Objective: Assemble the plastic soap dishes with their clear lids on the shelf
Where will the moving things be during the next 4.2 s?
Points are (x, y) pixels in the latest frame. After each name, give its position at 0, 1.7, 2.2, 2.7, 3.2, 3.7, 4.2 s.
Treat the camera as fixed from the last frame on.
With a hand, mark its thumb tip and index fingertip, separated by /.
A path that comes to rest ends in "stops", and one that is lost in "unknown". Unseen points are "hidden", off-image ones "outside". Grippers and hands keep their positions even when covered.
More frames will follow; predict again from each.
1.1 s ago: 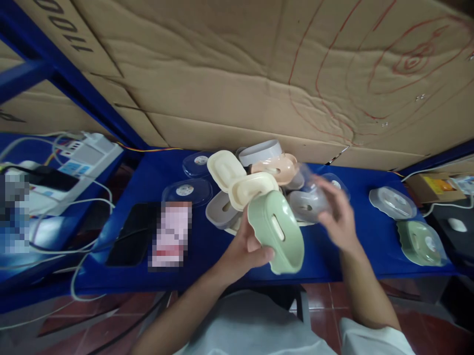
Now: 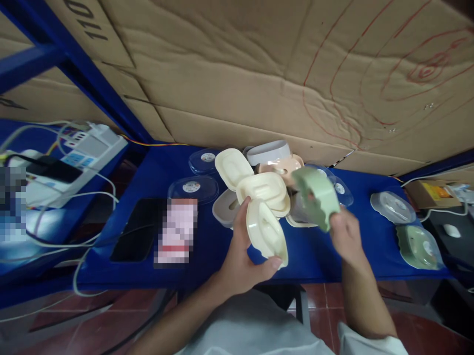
green soap dish insert: (316, 195) (332, 169) stops
cream soap dish base: (267, 233) (314, 184) stops
grey soap dish insert: (393, 207) (386, 201) (379, 199) (286, 249) (280, 246) (272, 238) (310, 163)
clear plastic lid: (396, 205) (393, 198) (395, 200) (326, 177) hidden hidden hidden
cream soap dish base: hidden hidden (363, 201) (254, 261) (257, 247) (250, 251) (278, 267)
left hand: (280, 258)/(247, 201) (276, 257)/(284, 248) (308, 285)/(292, 215) (295, 290)/(288, 221) (286, 273)/(279, 216) (275, 265)/(275, 215) (288, 340)/(275, 222)
right hand: (326, 211)/(307, 202) (379, 197)/(393, 191) (364, 210)/(384, 174) (313, 182)/(325, 158) (298, 289)/(281, 222) (287, 268)/(269, 237) (309, 171)/(308, 161)

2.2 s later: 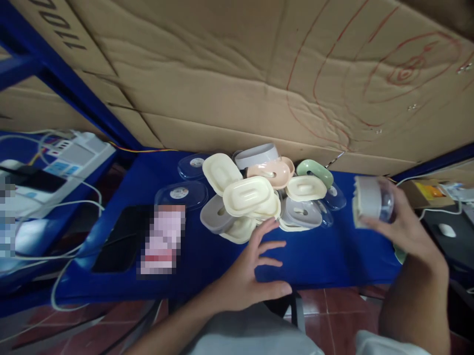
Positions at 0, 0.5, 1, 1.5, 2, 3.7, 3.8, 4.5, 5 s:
grey soap dish insert: (369, 200) (268, 257) (264, 253) (254, 245) (299, 165) (307, 175) stops
clear plastic lid: (385, 201) (314, 180) hidden hidden hidden hidden hidden hidden hidden
cream soap dish base: (356, 202) (243, 269) (248, 253) (240, 257) (268, 274) (305, 158) stops
green soap dish insert: (400, 253) (400, 253) (400, 253) (400, 253) (400, 253) hidden (403, 240) (249, 268) (231, 271)
clear plastic lid: (412, 249) (412, 249) (412, 249) (412, 249) (412, 249) hidden (407, 239) (297, 252) (272, 246)
left hand: (293, 293)/(278, 220) (274, 302)/(274, 226) (267, 283)/(266, 222) (255, 275)/(261, 220) outside/(262, 228) (268, 251)/(274, 258) (272, 253)/(278, 259) (255, 315)/(262, 234) (236, 289)/(237, 239)
right hand: (354, 213)/(373, 175) (302, 185)/(314, 161) (282, 299)/(265, 228) (268, 277)/(250, 245) (298, 174)/(298, 164) unknown

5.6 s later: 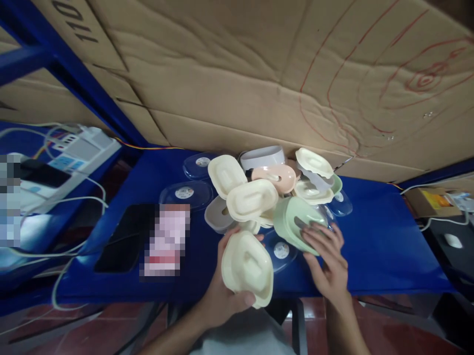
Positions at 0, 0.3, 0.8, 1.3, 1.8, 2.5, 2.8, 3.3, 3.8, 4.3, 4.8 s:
cream soap dish base: (252, 199) (252, 199) (252, 199) (252, 199) (252, 199) (252, 199) (252, 199) (252, 199) (252, 199) (217, 218) (245, 302)
green soap dish insert: (300, 223) (302, 209) (286, 215) (282, 211) stops
clear plastic lid: (278, 250) (278, 250) (278, 250) (278, 250) (278, 250) (278, 250) (278, 250) (274, 265) (253, 269) (256, 271) (376, 253)
cream soap dish base: (247, 267) (246, 264) (233, 242) (202, 246) (235, 228) (275, 207) (282, 202) stops
left hand: (252, 299)/(238, 229) (252, 286)/(237, 227) (232, 262)/(219, 207) (176, 247)/(189, 212) unknown
right hand: (302, 254)/(298, 238) (306, 230)/(302, 216) (295, 237)/(290, 223) (291, 235)/(291, 220) (283, 241)/(282, 225) (289, 226)/(276, 219) (298, 231)/(294, 215) (297, 254)/(292, 251) (264, 271)/(256, 261) (262, 290)/(258, 269) (370, 263)/(378, 249)

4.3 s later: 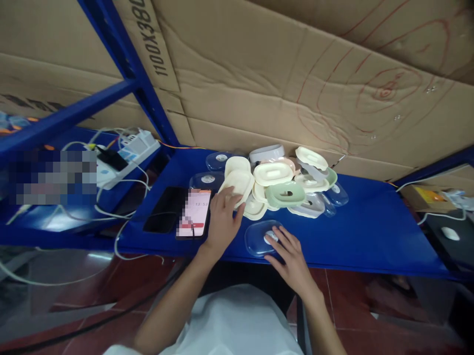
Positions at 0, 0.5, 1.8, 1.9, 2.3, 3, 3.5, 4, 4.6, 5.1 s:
cream soap dish base: (237, 185) (257, 246) hidden hidden hidden hidden hidden hidden hidden hidden
green soap dish insert: (285, 194) (285, 194) (265, 232) (264, 233) (263, 237) (263, 232) (262, 235) (264, 233) (372, 218) (355, 190)
clear plastic lid: (264, 238) (369, 235) (346, 194) (346, 194) (346, 194) (292, 227) (264, 231) (266, 231) (374, 216) (358, 189)
cream soap dish base: (273, 174) (273, 174) (273, 174) (273, 174) (273, 174) (273, 174) (273, 174) (273, 174) (273, 174) (285, 185)
left hand: (244, 203)/(244, 199) (239, 265)/(251, 263) (248, 252)/(257, 237) (249, 253)/(256, 239) (251, 255)/(256, 243) (253, 253)/(253, 222) (254, 255)/(252, 220) (253, 250)/(251, 218) (249, 240)/(255, 232) (249, 233)/(257, 227)
right hand: (269, 256)/(265, 237) (365, 244)/(373, 234) (276, 249)/(265, 245) (272, 252)/(265, 246) (325, 228)/(325, 215) (289, 253)/(299, 234) (269, 258)/(265, 240) (269, 253)/(266, 233) (365, 221)/(384, 218) (291, 205)/(287, 195)

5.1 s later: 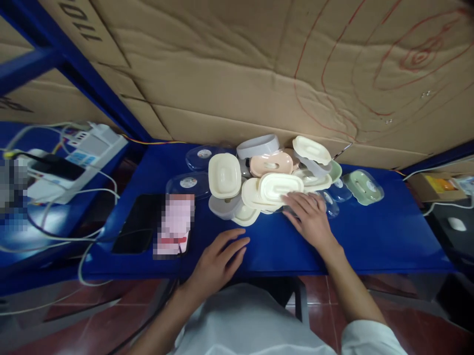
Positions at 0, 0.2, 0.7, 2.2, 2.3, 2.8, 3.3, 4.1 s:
cream soap dish base: (281, 186) (284, 200) (253, 246) hidden hidden hidden hidden hidden
pink soap dish insert: (271, 163) (271, 163) (270, 165) (253, 246) stops
clear plastic lid: (331, 204) (331, 204) (331, 204) (331, 204) (331, 204) (332, 205) (259, 248) (260, 248)
left hand: (240, 250)/(249, 242) (234, 245)/(242, 236) (246, 268)/(250, 266) (240, 267)/(242, 245) (240, 265)/(243, 245) (241, 263)/(246, 245) (240, 264)/(238, 225) (240, 263)/(241, 230)
right hand: (288, 211)/(283, 199) (293, 222)/(285, 215) (283, 190)/(278, 177) (265, 265)/(251, 257) (265, 268)/(252, 259) (329, 217)/(333, 203) (272, 271)/(261, 254) (267, 269)/(259, 254)

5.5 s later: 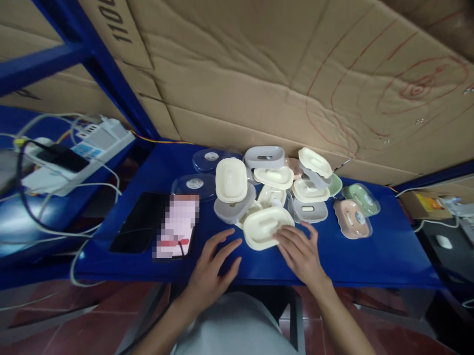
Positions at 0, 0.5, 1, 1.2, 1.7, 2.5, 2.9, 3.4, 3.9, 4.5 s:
cream soap dish base: (268, 228) (244, 264) (242, 257) (243, 258) (244, 259) (240, 264) hidden hidden hidden hidden
grey soap dish insert: (234, 208) (234, 208) (234, 208) (234, 208) (230, 210) (255, 252) (241, 263) (246, 259) (245, 262) (245, 255)
left hand: (233, 256)/(241, 241) (233, 286)/(240, 265) (229, 277)/(239, 261) (235, 284)/(240, 260) (232, 276)/(238, 261) (232, 276)/(232, 247) (230, 276)/(232, 245) (231, 276)/(239, 258) (233, 280)/(236, 262) (231, 273)/(235, 255)
right hand: (282, 241)/(273, 235) (252, 287)/(244, 285) (250, 284)/(243, 273) (259, 275)/(249, 266) (235, 222)/(225, 212) (256, 272)/(247, 254) (227, 285)/(223, 267) (260, 277)/(248, 262) (256, 277)/(247, 264) (283, 234)/(278, 227)

